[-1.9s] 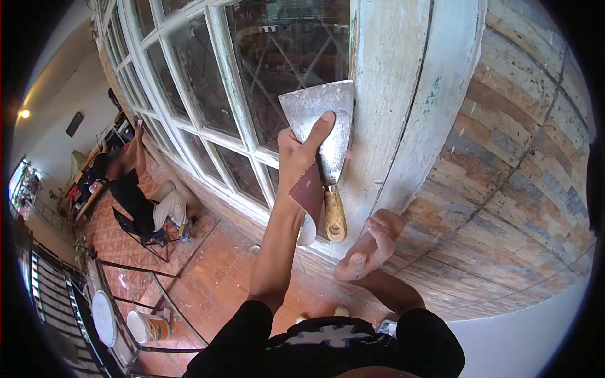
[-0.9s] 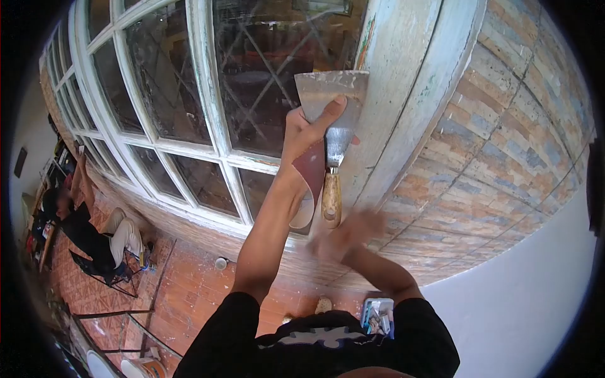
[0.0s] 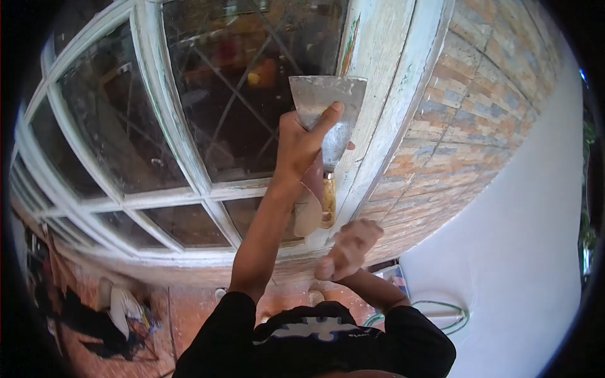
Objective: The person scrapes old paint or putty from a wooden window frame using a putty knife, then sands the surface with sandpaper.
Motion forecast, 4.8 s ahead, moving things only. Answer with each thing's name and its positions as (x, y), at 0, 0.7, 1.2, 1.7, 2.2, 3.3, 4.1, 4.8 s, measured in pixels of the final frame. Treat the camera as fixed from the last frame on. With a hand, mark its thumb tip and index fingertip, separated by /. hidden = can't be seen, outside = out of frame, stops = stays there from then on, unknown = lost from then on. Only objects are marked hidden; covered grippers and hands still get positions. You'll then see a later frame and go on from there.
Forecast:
putty knife with wooden handle: (332, 144) (356, 130) (353, 127) (349, 131) (351, 135) (358, 145) (356, 135) (360, 137)
curled reddish-brown sandpaper sheet: (310, 194) (336, 197) (332, 192) (332, 192) (325, 193) (332, 198) (337, 197) (338, 197)
left hand: (344, 103)/(345, 110) (357, 103)/(360, 116) (357, 98)/(358, 105) (352, 107)/(360, 119) (353, 92)/(360, 104) (358, 105)/(365, 112) (359, 98)/(366, 107) (365, 96)/(370, 100)
right hand: (316, 260)/(329, 235) (340, 232)/(361, 213) (330, 215)/(345, 205) (333, 223)/(353, 211) (341, 269)/(370, 258) (336, 272)/(361, 236) (344, 250)/(368, 210) (366, 278)/(396, 234)

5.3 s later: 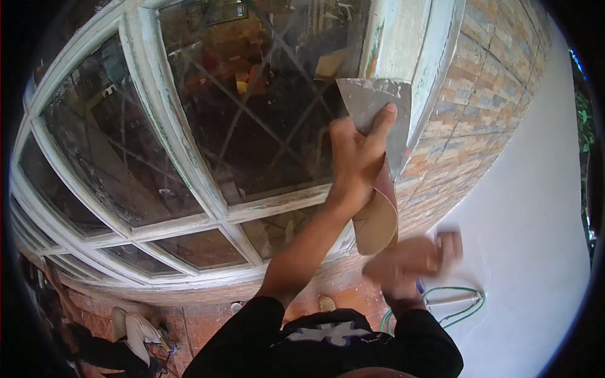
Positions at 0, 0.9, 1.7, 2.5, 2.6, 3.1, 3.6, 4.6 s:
putty knife with wooden handle: (392, 146) (391, 144) (388, 137) (390, 139) (391, 138) (389, 140) (391, 141) (299, 325)
curled reddish-brown sandpaper sheet: (377, 210) (377, 201) (371, 197) (378, 206) (377, 205) (379, 203) (381, 198) (318, 360)
left hand: (389, 107)/(391, 118) (399, 98)/(397, 106) (396, 92)/(393, 96) (387, 104)/(384, 111) (392, 103)/(391, 113) (395, 104)/(389, 106) (400, 99)/(388, 105) (289, 312)/(292, 308)
right hand: (409, 266)/(438, 229) (394, 229)/(417, 193) (396, 269)/(421, 229) (384, 261)/(404, 226) (374, 241)/(398, 215) (403, 227)/(421, 184) (420, 239)/(435, 205) (403, 323)/(405, 302)

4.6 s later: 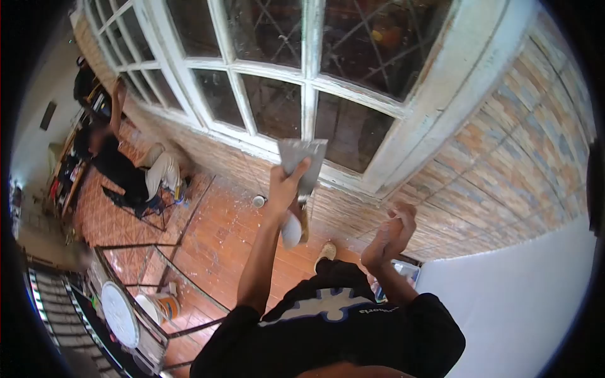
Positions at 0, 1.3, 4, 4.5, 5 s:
putty knife with wooden handle: (305, 180) (402, 159) (439, 65) stops
curled reddish-brown sandpaper sheet: (292, 225) (320, 250) hidden (299, 264) (305, 261)
left hand: (308, 158)/(311, 165) (330, 198)/(334, 208) unknown
right hand: (383, 225)/(397, 206) (400, 180)/(401, 179) (448, 76)/(440, 101) (442, 78)/(432, 100) (450, 77)/(442, 101)

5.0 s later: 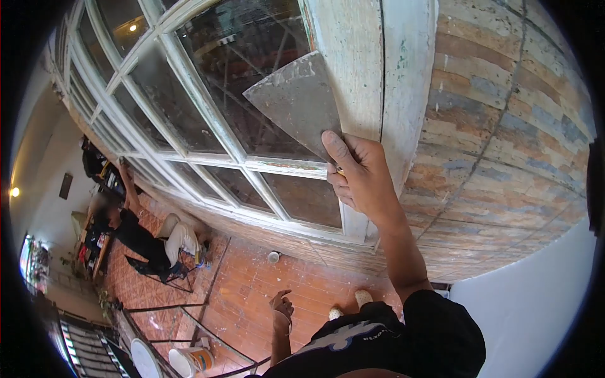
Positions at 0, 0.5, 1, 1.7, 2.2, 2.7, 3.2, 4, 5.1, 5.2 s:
putty knife with wooden handle: (314, 120) (322, 121) (323, 120) (324, 123) (335, 137) (333, 139) (336, 137) (311, 248) (318, 189) (322, 192)
curled reddish-brown sandpaper sheet: (289, 323) (305, 320) (302, 320) (301, 322) (302, 323) (309, 324) (315, 324) (303, 326) (283, 311) (274, 309)
left hand: (285, 292)/(290, 290) (295, 290)/(301, 288) (292, 288)/(299, 286) (293, 290)/(299, 287) (295, 289)/(301, 287) (302, 291)/(307, 288) (303, 294)/(308, 291) (294, 294)/(299, 292) (286, 275)/(293, 277) (279, 273)/(286, 276)
right hand: (327, 136)/(334, 170) (336, 134)/(343, 169) (340, 135)/(346, 168) (340, 137)/(345, 170) (352, 147)/(360, 187) (349, 137)/(359, 177) (345, 133)/(356, 172) (322, 264)/(331, 264) (326, 198)/(347, 204) (320, 196)/(341, 204)

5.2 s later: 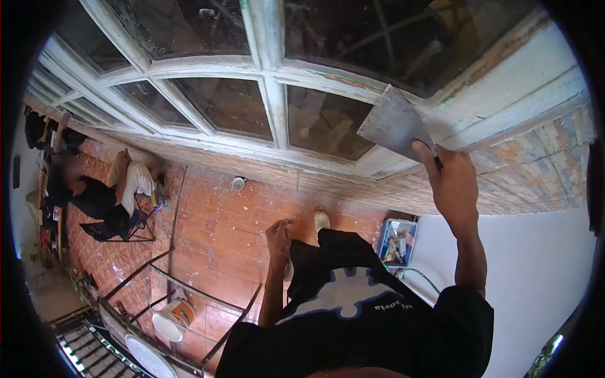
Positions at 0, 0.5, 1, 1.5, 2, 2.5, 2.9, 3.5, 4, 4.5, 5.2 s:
putty knife with wooden handle: (406, 134) (352, 109) (375, 115) (376, 120) (346, 109) (349, 108) (372, 116) (379, 115) (350, 109) (388, 125) (385, 127)
curled reddish-brown sandpaper sheet: (287, 266) (260, 268) (252, 269) (244, 276) (249, 276) (250, 269) (256, 275) (260, 264) (233, 207) (226, 130) (229, 127)
left hand: (285, 220)/(294, 222) (260, 226)/(267, 228) (253, 227)/(259, 231) (240, 233)/(247, 236) (247, 237)/(253, 238) (252, 229)/(259, 232) (259, 237)/(265, 240) (261, 218)/(269, 221) (241, 145)/(238, 134) (247, 83)/(232, 59) (247, 82)/(231, 59)
right hand: (414, 142)/(425, 153) (368, 121)/(395, 140) (380, 125)/(413, 156) (377, 124)/(408, 149) (358, 116)/(388, 126) (367, 121)/(401, 136) (380, 133)/(417, 141) (382, 119)/(413, 135) (371, 119)/(403, 144) (392, 127)/(430, 167) (389, 130)/(416, 166)

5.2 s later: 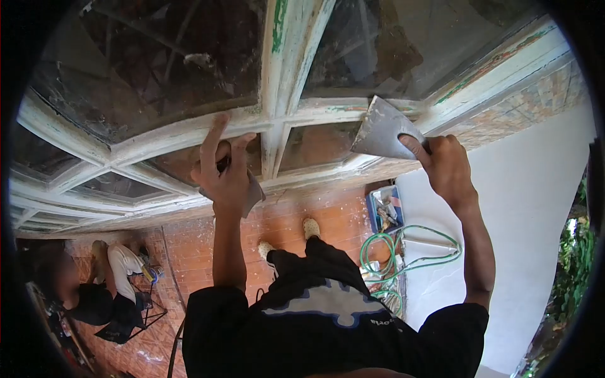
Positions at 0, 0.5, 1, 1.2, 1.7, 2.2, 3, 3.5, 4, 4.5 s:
putty knife with wooden handle: (395, 136) (392, 146) (381, 133) (382, 139) (369, 138) (359, 128) (374, 135) (367, 131) (355, 131) (367, 132)
right hand: (405, 141)/(428, 161) (398, 147)/(421, 168) (388, 140)/(416, 159) (389, 146)/(416, 162) (379, 143)/(408, 161) (366, 133)/(397, 152) (382, 141)/(410, 163) (375, 135)/(403, 155) (365, 137)/(395, 155) (375, 138)/(404, 159)

